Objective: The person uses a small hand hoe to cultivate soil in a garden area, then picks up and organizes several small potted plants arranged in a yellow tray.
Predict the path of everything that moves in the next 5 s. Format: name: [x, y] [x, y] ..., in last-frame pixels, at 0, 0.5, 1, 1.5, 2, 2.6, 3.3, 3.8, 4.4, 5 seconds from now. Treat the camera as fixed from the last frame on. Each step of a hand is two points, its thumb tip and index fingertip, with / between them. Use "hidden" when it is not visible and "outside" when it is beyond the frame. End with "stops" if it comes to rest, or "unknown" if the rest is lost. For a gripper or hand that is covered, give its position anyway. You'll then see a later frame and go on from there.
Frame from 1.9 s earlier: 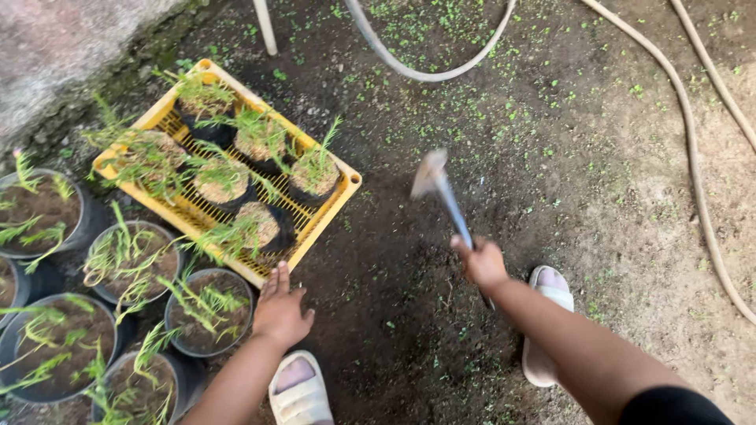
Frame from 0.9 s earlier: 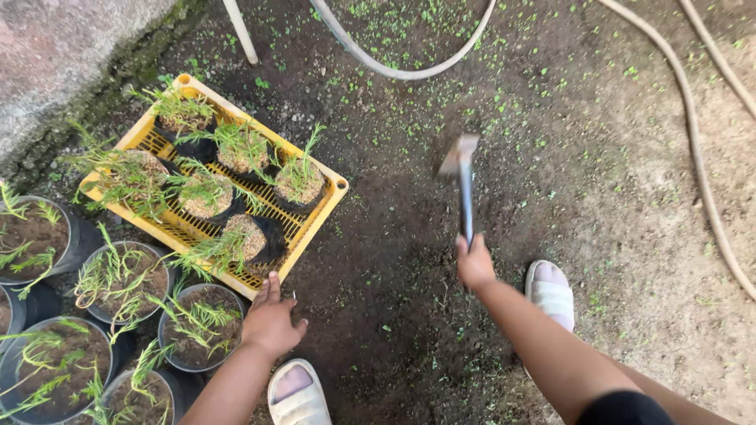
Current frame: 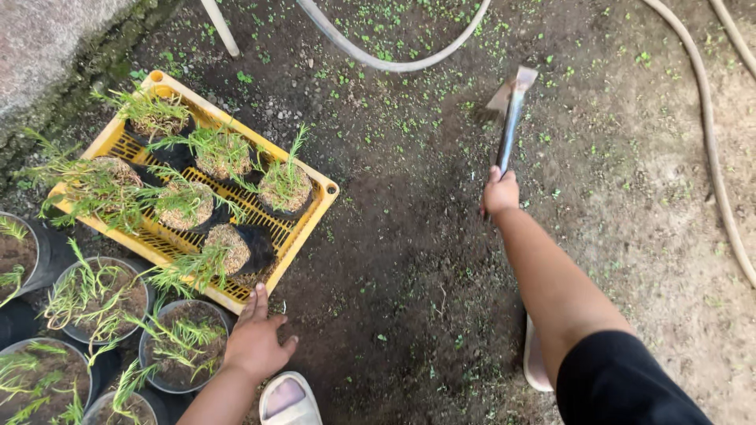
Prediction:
small hand hoe: [513, 116] [514, 182] [543, 120] [518, 193] [563, 134] [564, 130] [518, 148] [495, 92] [480, 187] [467, 78]
right hand: [493, 169]/[496, 182] [502, 232]/[503, 246] [522, 159]/[522, 174] [504, 242]/[502, 257] [532, 177]/[536, 189] [535, 182]/[535, 197] [489, 196]/[490, 211] [484, 139]/[483, 156] [479, 240]/[471, 258] [458, 125]/[460, 143]

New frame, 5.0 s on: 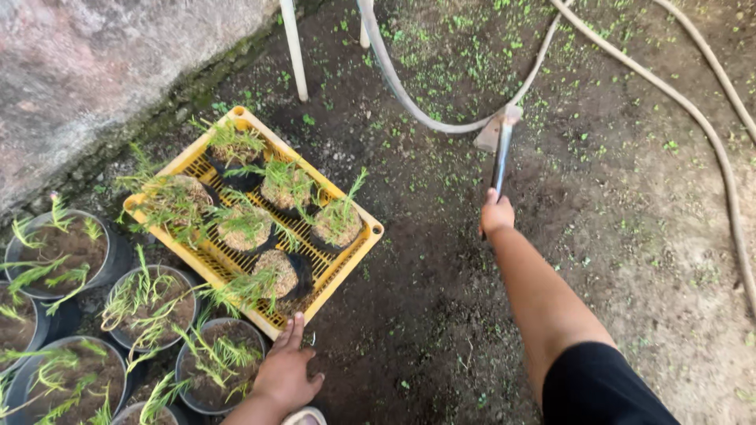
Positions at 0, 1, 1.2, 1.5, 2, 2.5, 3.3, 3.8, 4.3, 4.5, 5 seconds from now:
small hand hoe: [502, 149] [467, 138] [456, 161] [467, 226] [417, 164] [418, 156] [405, 144] [421, 208] [422, 174] [405, 126] [450, 153]
right hand: [489, 189]/[489, 206] [467, 179]/[468, 198] [455, 207]/[460, 222] [467, 277]/[472, 291] [437, 213]/[452, 231] [428, 208]/[437, 214] [421, 195]/[433, 205] [435, 263]/[441, 273] [437, 224]/[453, 237] [425, 172]/[439, 181] [451, 204]/[458, 216]

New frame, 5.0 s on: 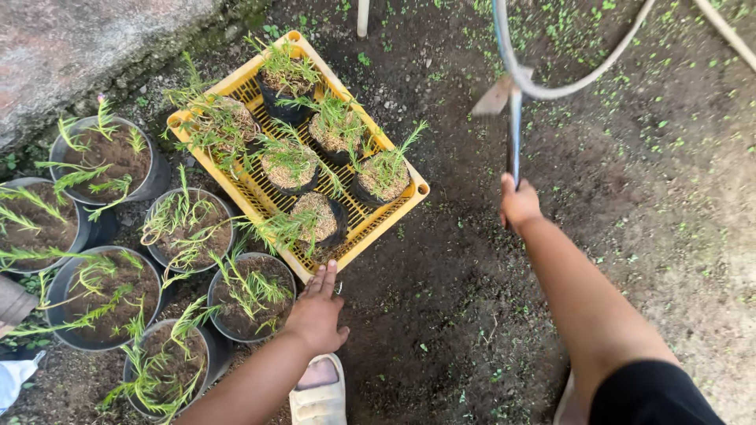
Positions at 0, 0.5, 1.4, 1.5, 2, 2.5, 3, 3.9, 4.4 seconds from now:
small hand hoe: [515, 120] [519, 137] [496, 182] [500, 197] [506, 198] [476, 193] [472, 250] [500, 216] [450, 258]
left hand: [344, 331]/[336, 305] [343, 332]/[336, 305] [343, 335]/[335, 312] [343, 334]/[334, 312] [342, 334]/[333, 309] [344, 329]/[336, 305] [344, 306]/[351, 279] [409, 422]/[395, 344] [404, 408]/[389, 332]
right hand: [504, 176]/[507, 191] [508, 195]/[515, 212] [495, 241]/[504, 256] [502, 259]/[506, 266] [486, 253]/[492, 263] [466, 255]/[471, 267] [476, 315]/[480, 326] [484, 278]/[503, 273] [418, 323]/[436, 313]

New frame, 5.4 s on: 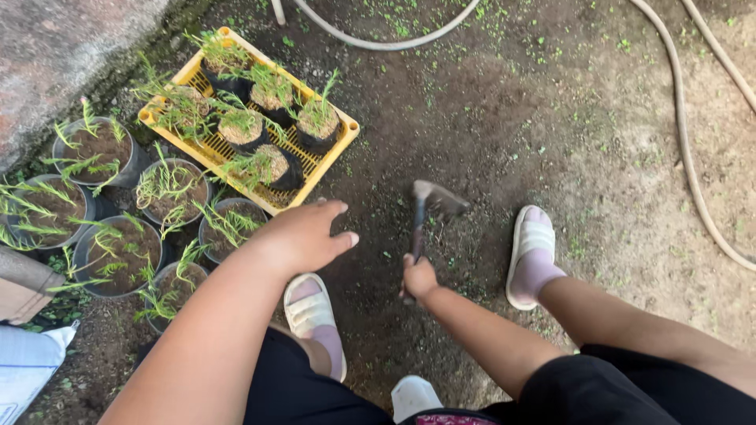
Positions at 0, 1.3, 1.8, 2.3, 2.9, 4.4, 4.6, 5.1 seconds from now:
small hand hoe: [421, 218] [487, 214] [422, 259] [384, 221] [390, 222] [427, 206] [440, 212] [438, 218]
left hand: [353, 239]/[341, 203] [345, 231]/[334, 197] [345, 227]/[335, 192] [344, 227]/[332, 192] [349, 210]/[334, 176] [330, 214]/[315, 183] [329, 217]/[316, 184] [338, 197]/[324, 168]
right hand: [409, 251]/[409, 268] [469, 241]/[463, 252] [402, 281]/[402, 290] [386, 270]/[395, 282] [411, 261]/[419, 269] [428, 258]/[437, 268] [436, 264]/[444, 270] [445, 266]/[455, 268]

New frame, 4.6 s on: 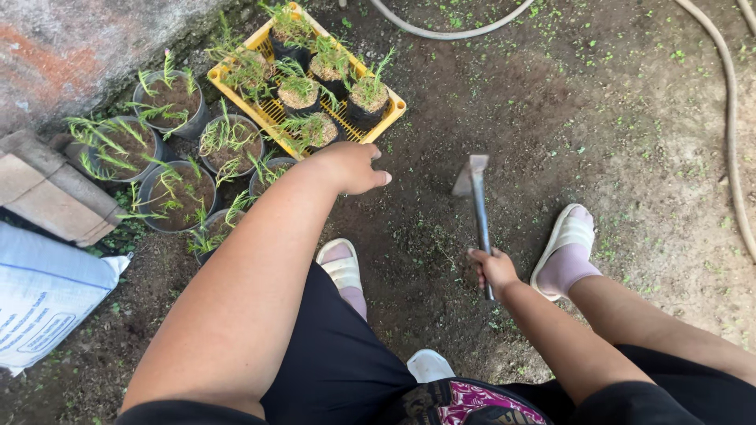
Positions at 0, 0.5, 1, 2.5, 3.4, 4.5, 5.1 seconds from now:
small hand hoe: [478, 203] [475, 209] [476, 210] [491, 248] [516, 221] [521, 239] hidden
left hand: [384, 181]/[374, 153] [397, 163]/[386, 137] [414, 100]/[421, 67] [470, 296]/[462, 270] [475, 297]/[458, 270] [492, 305]/[479, 277] [603, 311]/[596, 289]
right hand: [468, 252]/[475, 259] [476, 255]/[485, 259] [486, 254]/[488, 252] [511, 250]/[508, 244] [542, 214]/[541, 202] [527, 258]/[546, 209] [660, 303]/[650, 251]

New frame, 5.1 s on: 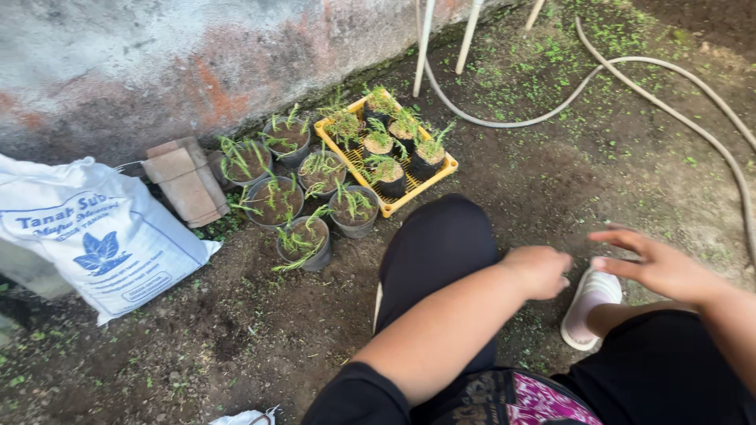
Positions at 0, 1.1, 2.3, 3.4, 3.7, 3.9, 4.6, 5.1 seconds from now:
small hand hoe: hidden [488, 250] [668, 359] [665, 357] [657, 376] [671, 339] [710, 404] outside
left hand: [565, 284]/[561, 272] [472, 231]/[467, 222] [484, 252]/[476, 242] [705, 290]/[693, 281] [702, 290]/[689, 279] [709, 292]/[698, 281] [698, 298]/[688, 288] [691, 302]/[683, 294]
right hand: [598, 267]/[592, 240] [488, 244]/[486, 248] [701, 406]/[692, 400] [650, 387]/[650, 397] [651, 412]/outside [658, 369]/[650, 382] outside outside

